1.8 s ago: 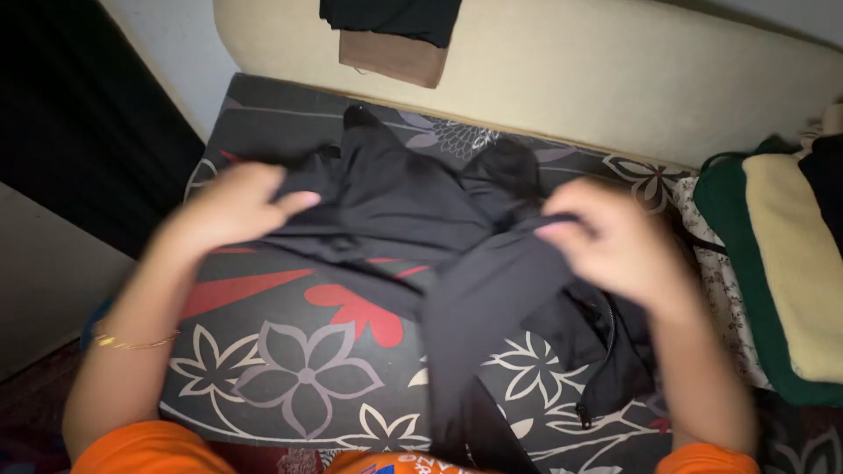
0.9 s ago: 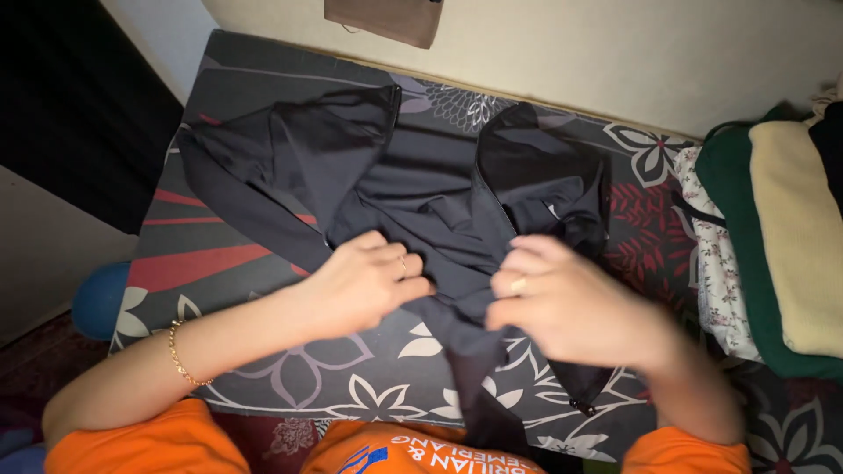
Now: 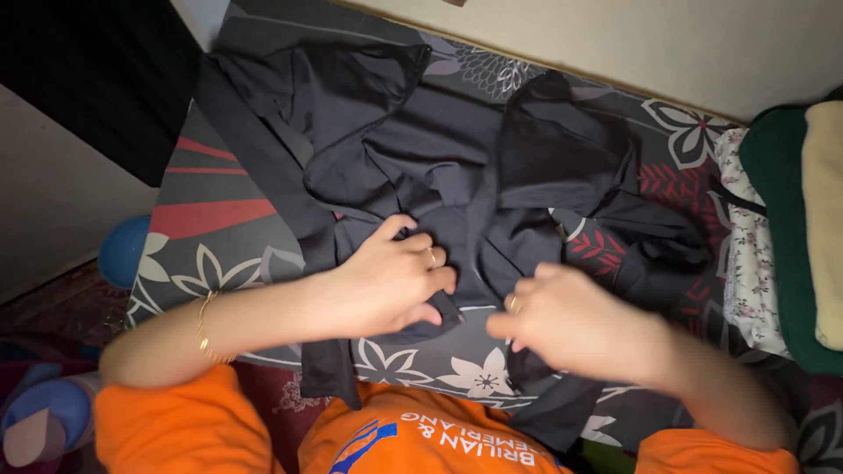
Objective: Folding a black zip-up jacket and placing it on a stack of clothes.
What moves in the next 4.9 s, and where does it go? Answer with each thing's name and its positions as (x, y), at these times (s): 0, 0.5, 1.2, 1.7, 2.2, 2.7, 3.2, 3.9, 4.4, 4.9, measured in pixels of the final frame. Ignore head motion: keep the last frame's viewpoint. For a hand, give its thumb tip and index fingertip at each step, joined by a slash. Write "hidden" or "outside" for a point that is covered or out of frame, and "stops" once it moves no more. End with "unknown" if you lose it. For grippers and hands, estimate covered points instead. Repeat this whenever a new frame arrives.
black zip-up jacket: (445, 204) (454, 206) (439, 190) (437, 179) (441, 182) (439, 184) (433, 185) stops
left hand: (430, 323)/(442, 290) (455, 237)/(462, 235) (464, 245)/(461, 236) (488, 247)/(482, 250) (492, 235)/(486, 238) (492, 247)/(488, 248) (478, 262)/(485, 260) (472, 267)/(472, 266) (469, 271)/(471, 271) (472, 279)/(471, 278)
right hand: (524, 342)/(516, 334) (509, 223)/(520, 203) (501, 267)/(505, 256) (492, 262)/(496, 255) (490, 270)/(494, 257) (500, 275)/(494, 266) (521, 281)/(519, 273) (512, 281)/(514, 276) (509, 280)/(507, 280) (509, 282)/(506, 283)

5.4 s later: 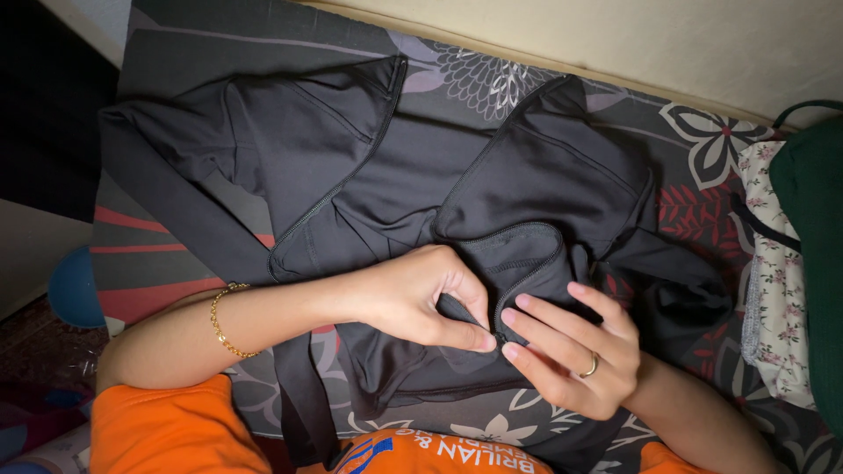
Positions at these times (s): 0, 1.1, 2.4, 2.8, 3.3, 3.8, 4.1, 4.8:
black zip-up jacket: (432, 221) (438, 221) (426, 270) (418, 274) (420, 267) (425, 272) (425, 275) (411, 286)
left hand: (481, 348)/(479, 340) (483, 308)/(482, 297) (447, 447)/(471, 442) (451, 469)/outside outside outside outside/(454, 462) (428, 449)/(443, 449)
right hand: (520, 345)/(520, 347) (518, 323)/(516, 319) (482, 412)/(497, 415) (467, 452)/(484, 449) (463, 460)/(474, 442) (461, 453)/(477, 446) (460, 423)/(475, 416) (484, 455)/(486, 460)

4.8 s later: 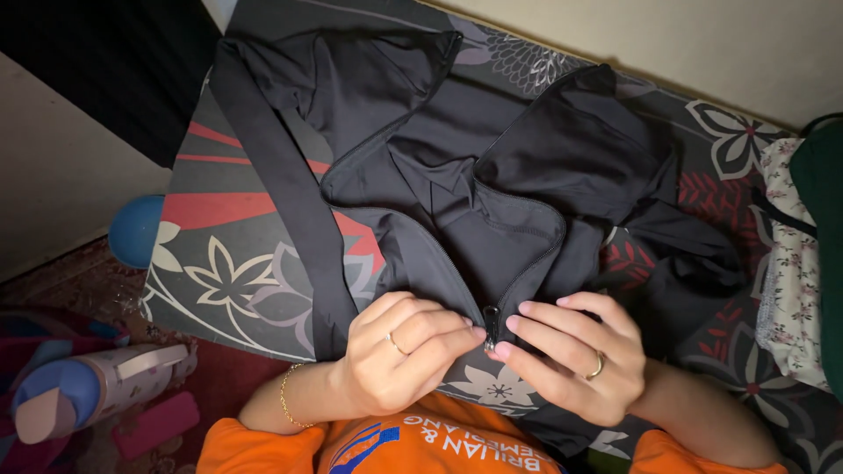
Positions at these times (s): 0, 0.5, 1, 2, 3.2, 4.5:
black zip-up jacket: (454, 195) (457, 191) (463, 192) (470, 185) (503, 185) (521, 170)
left hand: (457, 337)/(475, 323) (476, 366)/(483, 355) (476, 352)/(482, 340) (496, 399)/(509, 398) (474, 467)/(472, 464) outside
right hand: (505, 350)/(509, 343) (508, 359)/(511, 350) (510, 347)/(518, 315) (515, 250)/(527, 254) outside (733, 13)/outside

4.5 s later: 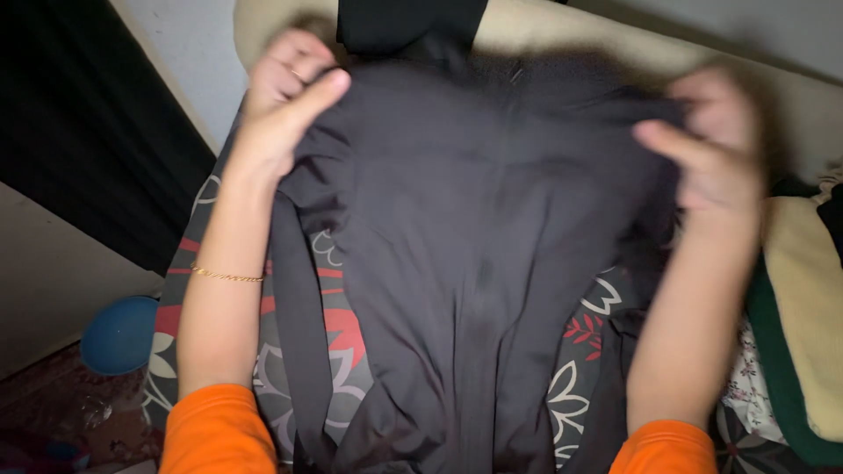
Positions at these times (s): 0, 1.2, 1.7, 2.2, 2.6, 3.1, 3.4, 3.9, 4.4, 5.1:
black zip-up jacket: (481, 250) (487, 222) (505, 192) (534, 145) (425, 203) (425, 206) (419, 185) (439, 192) (422, 217) (442, 230)
left hand: (345, 83)/(331, 70) (363, 9)/(364, 22) unknown
right hand: (643, 136)/(678, 93) (724, 113)/(734, 105) unknown

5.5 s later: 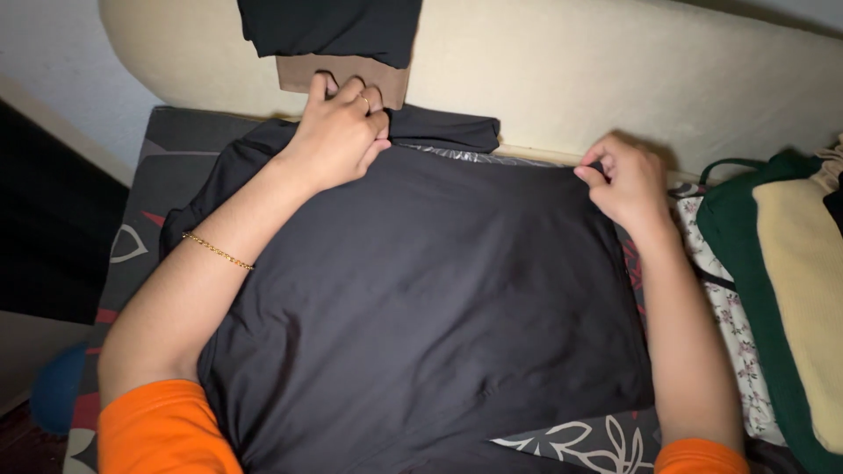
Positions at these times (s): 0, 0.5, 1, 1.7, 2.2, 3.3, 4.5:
black zip-up jacket: (415, 296) (387, 288) (383, 293) (389, 284) (388, 280) (395, 282) (400, 293)
left hand: (382, 145)/(373, 135) (447, 257)/(462, 183) (441, 266)/(464, 204) (392, 464)/(395, 432) outside/(384, 473) outside/(352, 463) (337, 337)/(298, 239)
right hand: (578, 172)/(590, 161) (488, 239)/(481, 175) (600, 209)/(614, 139) (629, 396)/(607, 391) (605, 392)/(598, 382) (651, 378)/(652, 379) (501, 273)/(511, 204)

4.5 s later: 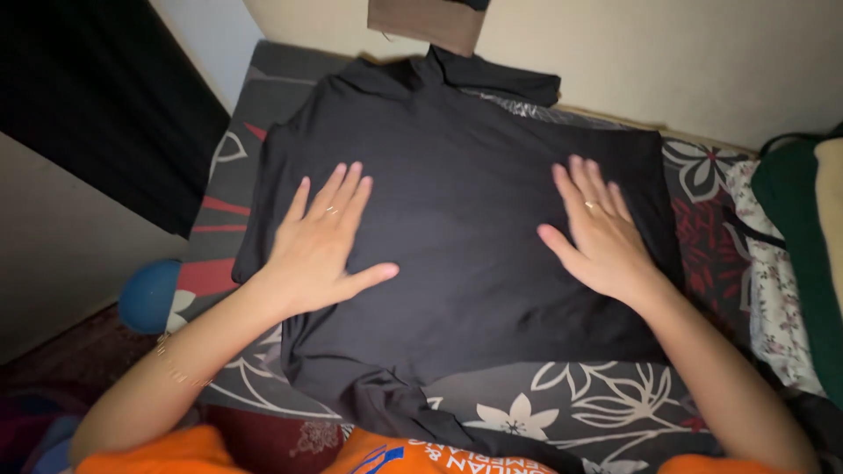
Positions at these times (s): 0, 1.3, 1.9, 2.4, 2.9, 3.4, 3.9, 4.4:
black zip-up jacket: (448, 237) (449, 254) (440, 254) (440, 253) (437, 240) (437, 243) (441, 225) (443, 214)
left hand: (391, 269)/(364, 179) (497, 102)/(474, 99) (544, 196)/(554, 148) (539, 221)/(548, 157) (550, 275)/(578, 202) (540, 284)/(574, 212) (557, 302)/(609, 233) (556, 382)/(609, 334)
right hand: (542, 231)/(557, 166) (585, 140)/(596, 142) (591, 143)/(611, 134) (613, 194)/(629, 147) (591, 248)/(625, 180) (609, 214)/(651, 167) (685, 286)/(701, 269) (674, 383)/(676, 372)

